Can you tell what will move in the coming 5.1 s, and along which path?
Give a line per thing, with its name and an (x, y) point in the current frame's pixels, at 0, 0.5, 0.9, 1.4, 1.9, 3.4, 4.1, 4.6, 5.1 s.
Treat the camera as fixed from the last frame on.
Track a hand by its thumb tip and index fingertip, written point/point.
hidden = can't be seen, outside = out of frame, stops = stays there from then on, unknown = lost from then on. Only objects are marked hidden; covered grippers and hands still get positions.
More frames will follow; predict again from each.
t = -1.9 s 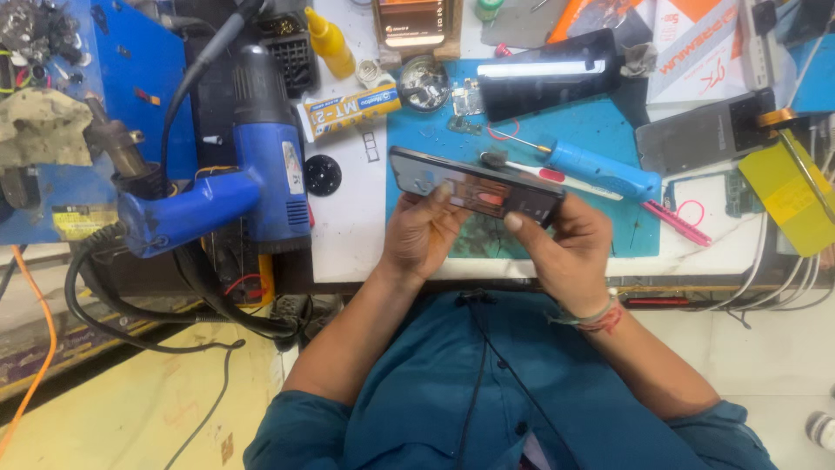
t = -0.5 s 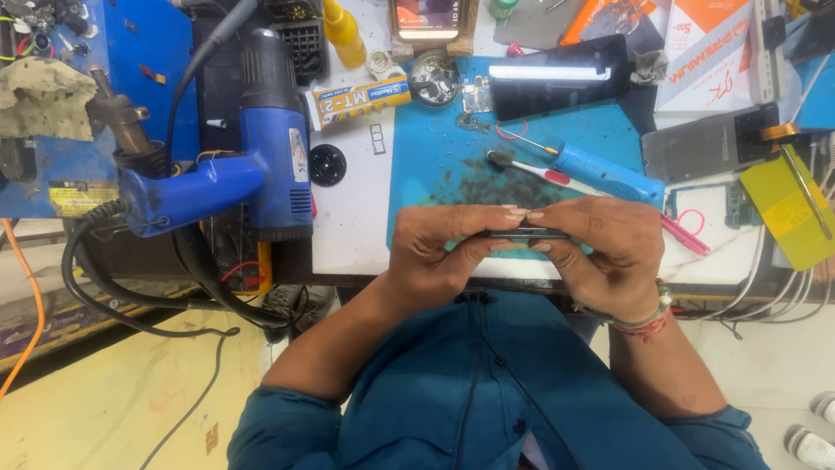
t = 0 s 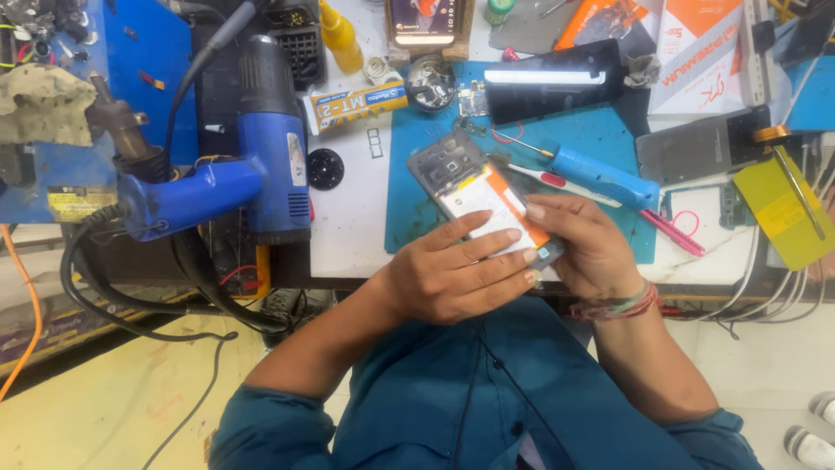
smartphone with exposed battery: (485, 205) (477, 178) (455, 176) (455, 179) (458, 200) (470, 203) stops
red precision screwdriver: (510, 55) (510, 55) (510, 55) (510, 55) (510, 55) (510, 55) (510, 55) (510, 55) (503, 84)
glossy black phone panel: (553, 82) (553, 82) (553, 82) (553, 82) (553, 82) (540, 80) (591, 57) (549, 42) (563, 77)
white and red toothbrush: (553, 180) (553, 180) (553, 180) (553, 180) (528, 166) (502, 145) stops
blue-handled screwdriver: (603, 178) (603, 178) (603, 178) (603, 178) (595, 170) hidden (571, 145) stops
left hand: (517, 283)/(532, 272) (463, 181)/(479, 171) (409, 162)/(483, 152) (402, 148)/(477, 141) (459, 217)/(457, 166) (492, 248)/(492, 214) stops
right hand: (527, 194)/(499, 188) (516, 191)/(494, 184) (471, 237)/(474, 214) (533, 198)/(528, 184) (525, 176)/(526, 160) (561, 104)/(555, 72) unknown

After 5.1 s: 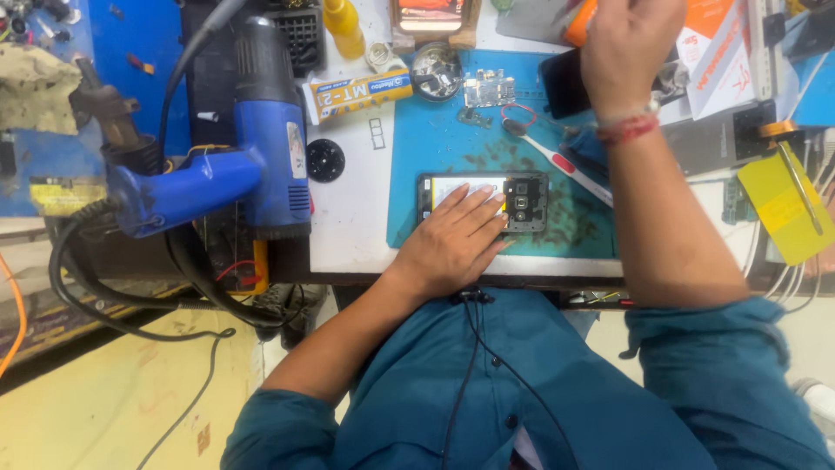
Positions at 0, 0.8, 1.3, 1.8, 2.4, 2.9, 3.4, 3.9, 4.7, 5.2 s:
red precision screwdriver: (535, 79) (518, 125) (549, 166) (545, 176) (555, 174) (542, 170) (539, 173) (536, 175) (540, 156) (512, 127)
glossy black phone panel: (584, 78) (612, 72) stops
left hand: (501, 246)/(501, 217) (495, 234)/(496, 220) (487, 196)/(486, 186) (484, 197)/(483, 191) (512, 244)/(500, 198) (511, 237)/(497, 198) (508, 236)/(496, 198) (509, 236)/(497, 200) (507, 238)/(497, 201) (465, 236)/(439, 168)
right hand: outside (515, 117)/(549, 85) (556, 164)/(595, 132) (546, 172)/(590, 147) (558, 159)/(574, 124) (541, 171)/(545, 150) (533, 173)/(574, 173) (534, 173)/(570, 174) (534, 154)/(559, 156) (503, 125)/(529, 86)

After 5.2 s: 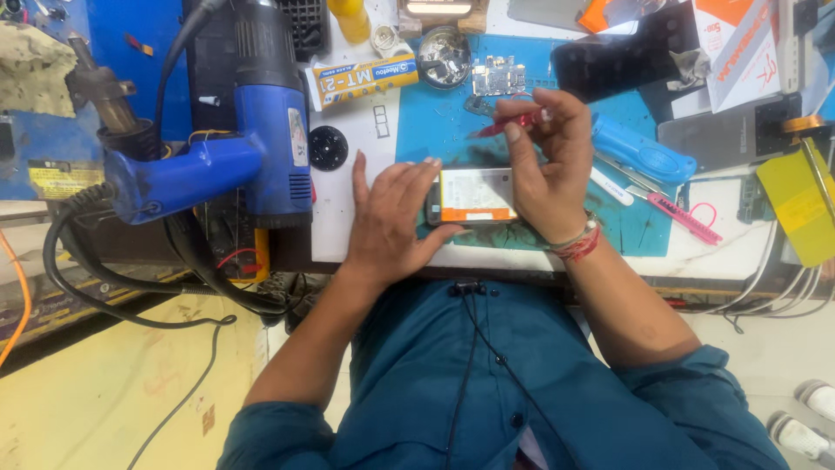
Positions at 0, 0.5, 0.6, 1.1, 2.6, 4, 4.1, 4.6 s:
red precision screwdriver: (514, 123) (505, 115) (512, 123) (499, 168) (490, 181) (455, 156) (457, 156) (452, 150)
left hand: (462, 231)/(436, 161) (473, 204)/(446, 151) (464, 194)/(441, 153) (452, 181)/(447, 172) (457, 188)/(450, 183) (477, 223)/(426, 137) (477, 223)/(426, 136) (475, 221)/(429, 143)
right hand: (503, 117)/(531, 77) (502, 112)/(528, 72) (509, 125)/(536, 87) (511, 178)/(525, 157) (491, 185)/(502, 162) (457, 162)/(467, 146) (462, 160)/(480, 148) (446, 156)/(448, 143)

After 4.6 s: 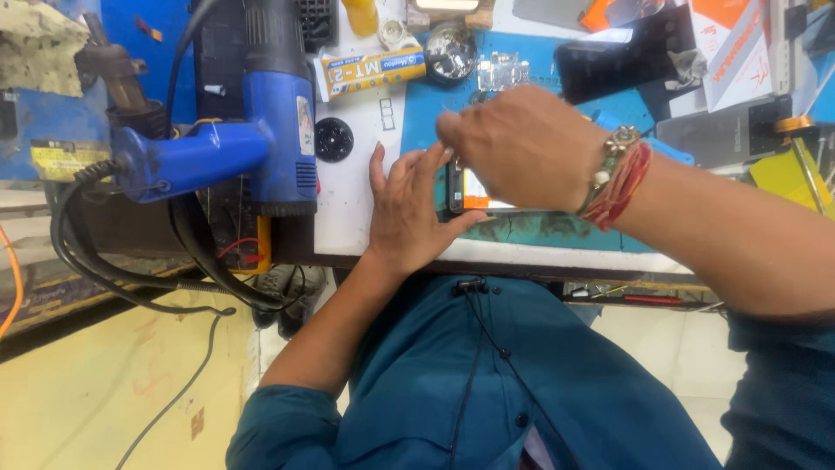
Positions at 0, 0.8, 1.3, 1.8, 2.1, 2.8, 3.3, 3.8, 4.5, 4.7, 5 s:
red precision screwdriver: (463, 146) (457, 136) (514, 103) (510, 137) (507, 150) (488, 171) (499, 166) (492, 172) hidden hidden hidden
left hand: (481, 219)/(439, 139) (483, 220)/(443, 145) (486, 210)/(440, 138) (458, 181)/(441, 156) (453, 179)/(447, 169) (460, 185)/(454, 177) (460, 186)/(455, 177) (463, 191)/(457, 178) (478, 212)/(454, 133) stops
right hand: (459, 150)/(462, 138) (462, 140)/(500, 143) (514, 95)/(539, 60) (512, 141)/(533, 110) (516, 157)/(537, 126) (496, 175)/(508, 153) (512, 170)/(526, 144) (499, 174)/(506, 143) (469, 193)/(471, 179) (480, 190)/(490, 178) (481, 192)/(484, 175)

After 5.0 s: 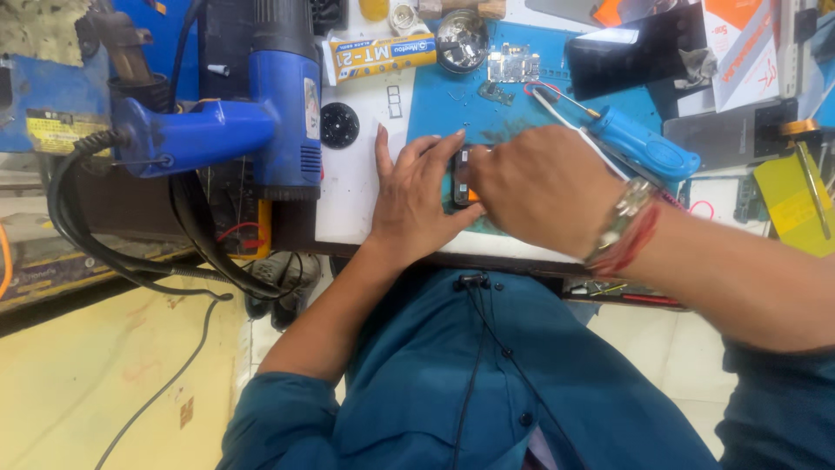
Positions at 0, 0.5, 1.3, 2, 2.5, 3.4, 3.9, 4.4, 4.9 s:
red precision screwdriver: hidden hidden (519, 157) (528, 128) (533, 138) (513, 157) (502, 147) (483, 150) hidden
left hand: (479, 208)/(459, 127) (477, 206)/(462, 135) (484, 213)/(459, 138) (495, 218)/(454, 129) (466, 182)/(459, 155) (479, 194)/(465, 151) (489, 212)/(457, 123) stops
right hand: (485, 187)/(489, 169) (478, 187)/(472, 163) (496, 166)/(503, 152) (505, 126)/(537, 91) (526, 133)/(565, 89) (512, 166)/(530, 125) (498, 145)/(497, 103) (490, 157)/(513, 145) (483, 171)/(486, 141)

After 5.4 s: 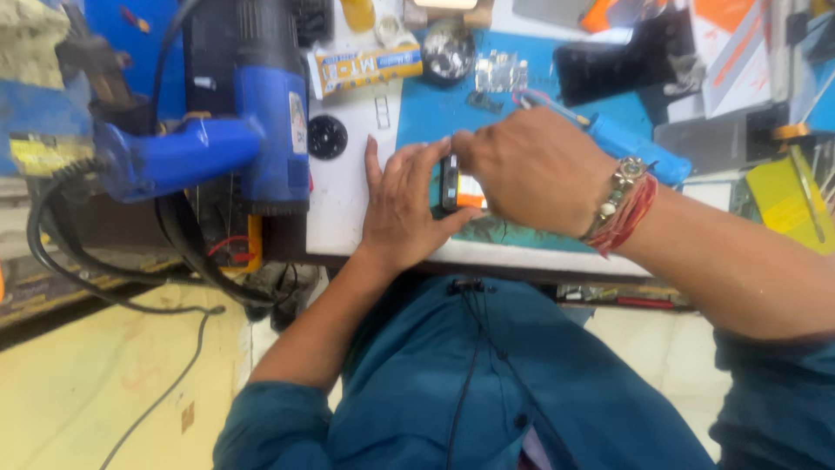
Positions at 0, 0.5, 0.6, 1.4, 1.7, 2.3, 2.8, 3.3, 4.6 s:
red precision screwdriver: hidden hidden hidden (552, 95) (538, 108) (516, 153) (512, 155) (520, 153) (474, 154)
left hand: (476, 214)/(442, 141) (477, 211)/(442, 140) (477, 212)/(442, 140) (483, 214)/(449, 134) (489, 218)/(451, 131) (460, 187)/(452, 169) (449, 178)/(444, 170) (439, 174)/(440, 157) (480, 214)/(436, 121)
right hand: (471, 166)/(470, 152) (471, 175)/(460, 144) (473, 180)/(466, 145) (534, 95)/(552, 67) (532, 110)/(555, 83) (528, 150)/(546, 116) (521, 158)/(542, 124) (521, 153)/(547, 119) (463, 145)/(460, 100)

